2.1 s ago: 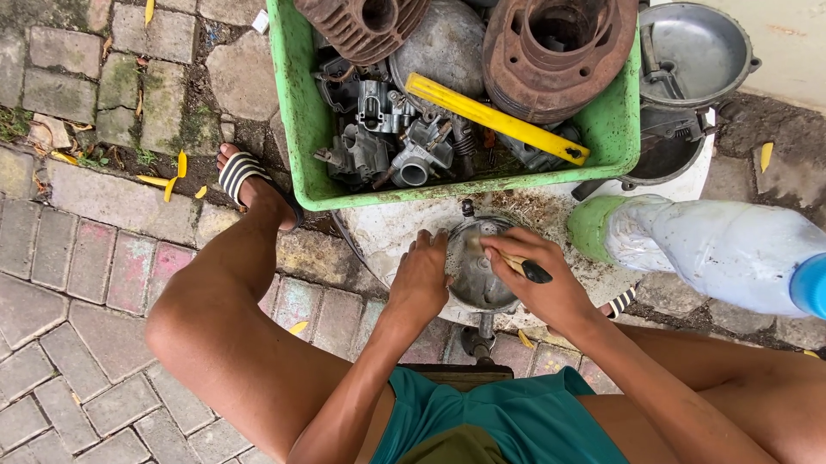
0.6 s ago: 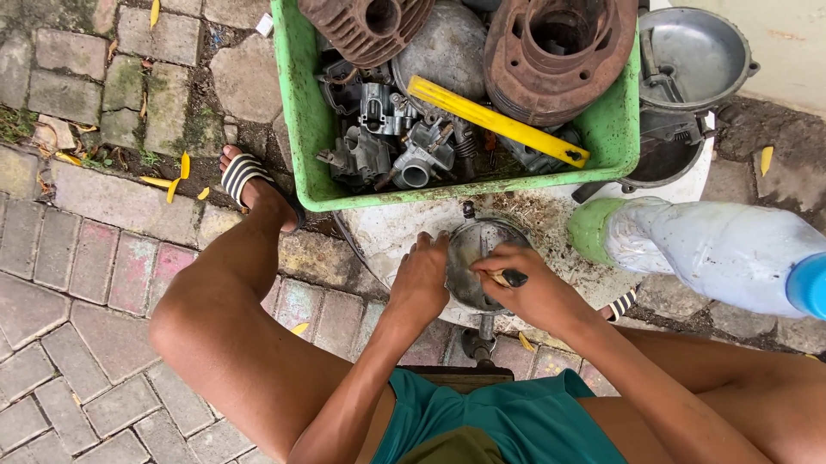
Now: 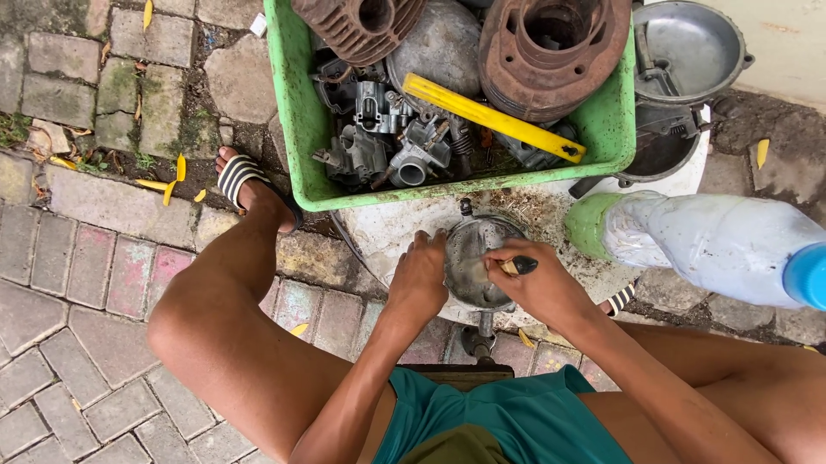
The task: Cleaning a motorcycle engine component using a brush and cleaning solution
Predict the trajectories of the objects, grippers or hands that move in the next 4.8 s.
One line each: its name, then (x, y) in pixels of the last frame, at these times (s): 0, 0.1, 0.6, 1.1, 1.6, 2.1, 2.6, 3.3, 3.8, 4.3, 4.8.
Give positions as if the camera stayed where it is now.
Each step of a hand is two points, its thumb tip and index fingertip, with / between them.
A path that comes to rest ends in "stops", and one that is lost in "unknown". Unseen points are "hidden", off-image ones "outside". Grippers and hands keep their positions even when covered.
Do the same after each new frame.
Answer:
wooden paintbrush with black tip: (507, 267) (506, 277) (516, 271) (514, 274) (528, 277) (538, 292) (548, 296) (527, 291) (523, 279) (527, 273) (523, 268)
left hand: (433, 291)/(440, 243) (435, 289)/(441, 243) (438, 288)/(441, 242) (443, 284)/(441, 239) (460, 298)/(441, 236) (474, 321)/(449, 230) (488, 318)/(448, 234) stops
right hand: (487, 273)/(481, 262) (482, 277)/(468, 264) (490, 276)/(480, 263) (487, 275)/(482, 269) (501, 275)/(496, 263) (512, 291)/(504, 278) (528, 289)/(511, 283) (502, 289)/(494, 282) (507, 275)/(495, 265) (507, 265)/(495, 253) (507, 259)/(493, 246)

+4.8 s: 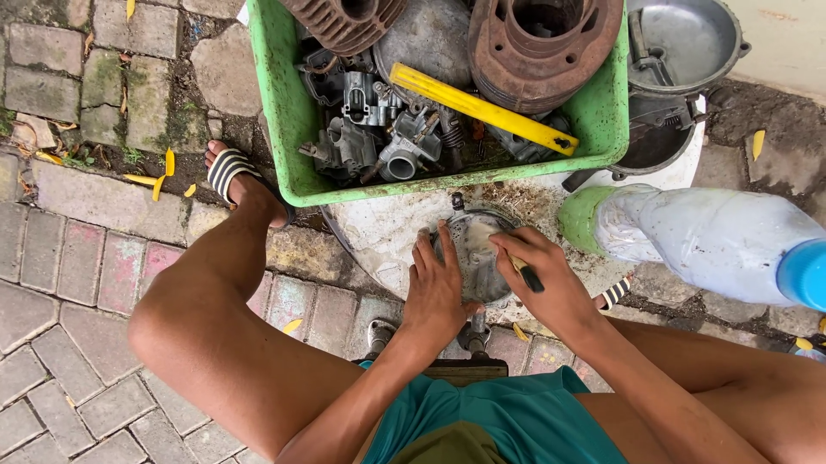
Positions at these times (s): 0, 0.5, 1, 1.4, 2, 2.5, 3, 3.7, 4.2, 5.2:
wooden paintbrush with black tip: (516, 263) (511, 266) (510, 267) (503, 287) (493, 304) (494, 297) (501, 287) (511, 275) (517, 274) (511, 280)
right hand: (500, 254)/(487, 241) (498, 264)/(487, 248) (493, 261)/(477, 256) (515, 282)/(480, 245) (520, 287)/(493, 272) (495, 292)/(486, 285) (500, 286)/(493, 278) (499, 274)/(491, 267) (500, 272)/(491, 263) (509, 278)/(505, 275)

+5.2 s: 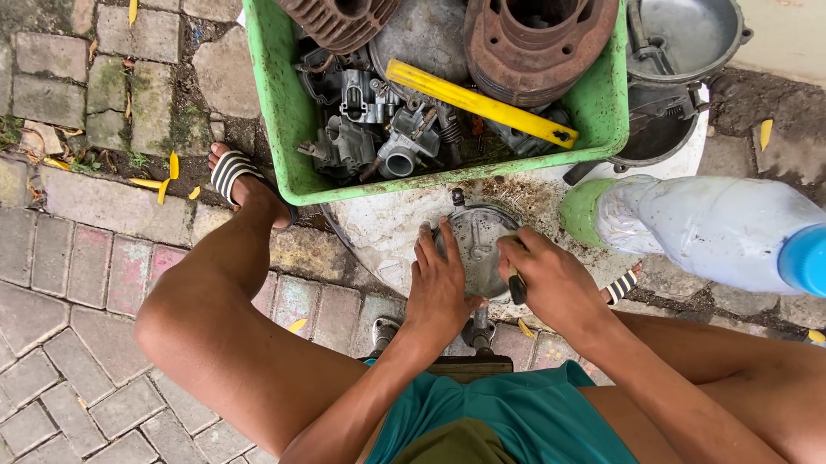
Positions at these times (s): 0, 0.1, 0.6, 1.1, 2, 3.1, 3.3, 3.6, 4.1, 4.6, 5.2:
wooden paintbrush with black tip: (512, 275) (513, 272) (505, 273) (514, 266) (489, 252) (489, 249) (495, 261) (504, 258) (504, 243) (487, 254) (489, 259)
left hand: (485, 307)/(443, 225) (487, 306)/(443, 223) (484, 306)/(442, 224) (474, 306)/(441, 223) (454, 300)/(438, 228) (459, 313)/(426, 249) (460, 297)/(428, 241) (437, 260)/(433, 247) (437, 246)/(441, 240) (431, 244)/(432, 228) (432, 246)/(428, 227)
right hand: (511, 272)/(507, 270) (495, 273)/(489, 276) (487, 278)/(478, 276) (496, 268)/(492, 260) (460, 256)/(447, 244) (468, 261)/(455, 247) (480, 274)/(466, 257) (482, 256)/(475, 244) (483, 231)/(471, 221) (470, 267)/(464, 261) (476, 277)/(474, 270)

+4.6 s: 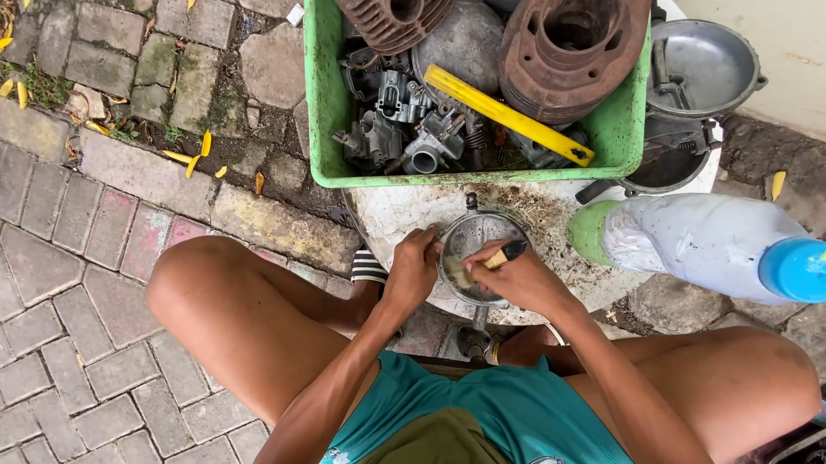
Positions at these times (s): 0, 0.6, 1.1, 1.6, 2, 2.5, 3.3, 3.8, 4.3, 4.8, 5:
wooden paintbrush with black tip: (492, 260) (493, 264) (509, 274) (508, 269) (525, 247) (506, 252) (511, 236) (522, 230) (528, 231) (513, 238) (506, 251)
right hand: (474, 270)/(469, 264) (479, 278)/(477, 273) (497, 280)/(486, 280) (492, 272)/(487, 265) (497, 245)/(488, 236) (480, 246)/(472, 234) (484, 215)/(477, 209) (505, 206)/(498, 200) (499, 203)/(493, 198) (493, 215)/(484, 207) (478, 237)/(470, 240)

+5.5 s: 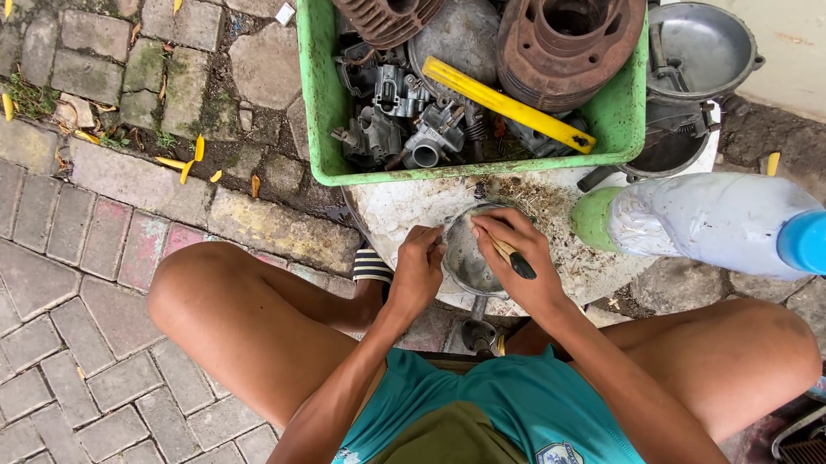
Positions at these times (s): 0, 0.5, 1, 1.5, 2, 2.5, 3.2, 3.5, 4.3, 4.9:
wooden paintbrush with black tip: (503, 250) (499, 245) (499, 247) (499, 246) (501, 250) (499, 247) (507, 235) (507, 247) (530, 276) (539, 270)
right hand: (478, 229)/(468, 218) (478, 243)/(470, 240) (481, 250)/(473, 242) (479, 258)/(479, 255) (470, 256)/(464, 254) (468, 254)/(457, 244) (470, 236)/(465, 232) (482, 253)/(480, 242) (509, 266)/(507, 291) (524, 255)/(518, 267)

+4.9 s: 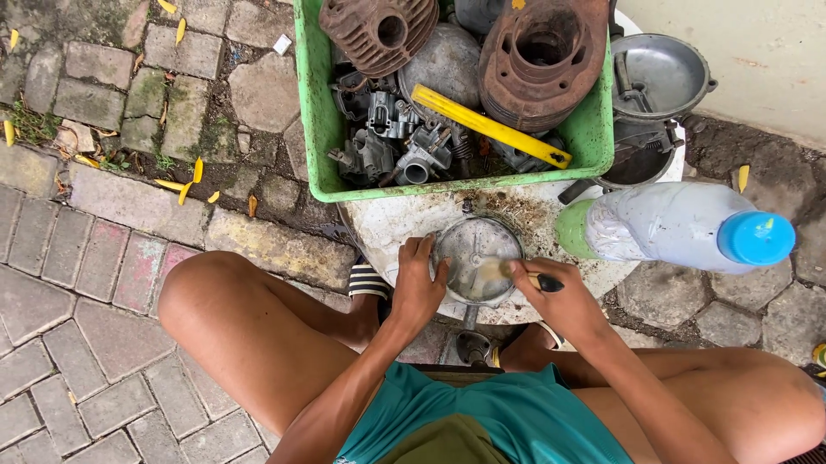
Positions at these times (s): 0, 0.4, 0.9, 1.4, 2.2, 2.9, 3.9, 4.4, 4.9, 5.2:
wooden paintbrush with black tip: (524, 276) (505, 281) (514, 264) (519, 273) (517, 277) (545, 313) (506, 364) (517, 350) (540, 333) (540, 329)
left hand: (443, 261)/(432, 237) (445, 266)/(433, 237) (491, 328)/(490, 309) (478, 320)/(448, 332) (478, 319)/(456, 330) (466, 314)/(454, 310) (429, 305)/(457, 298) (429, 309)/(454, 298) (429, 299)/(452, 286) (455, 307)/(454, 291)
right hand: (509, 263)/(505, 274) (486, 270)/(478, 270) (502, 262)/(491, 253) (500, 261)/(500, 281) (504, 263)/(498, 289) (528, 292)/(514, 309) (491, 358)/(488, 348) (503, 341)/(496, 334) (526, 324)/(513, 321) (526, 317)/(512, 318)

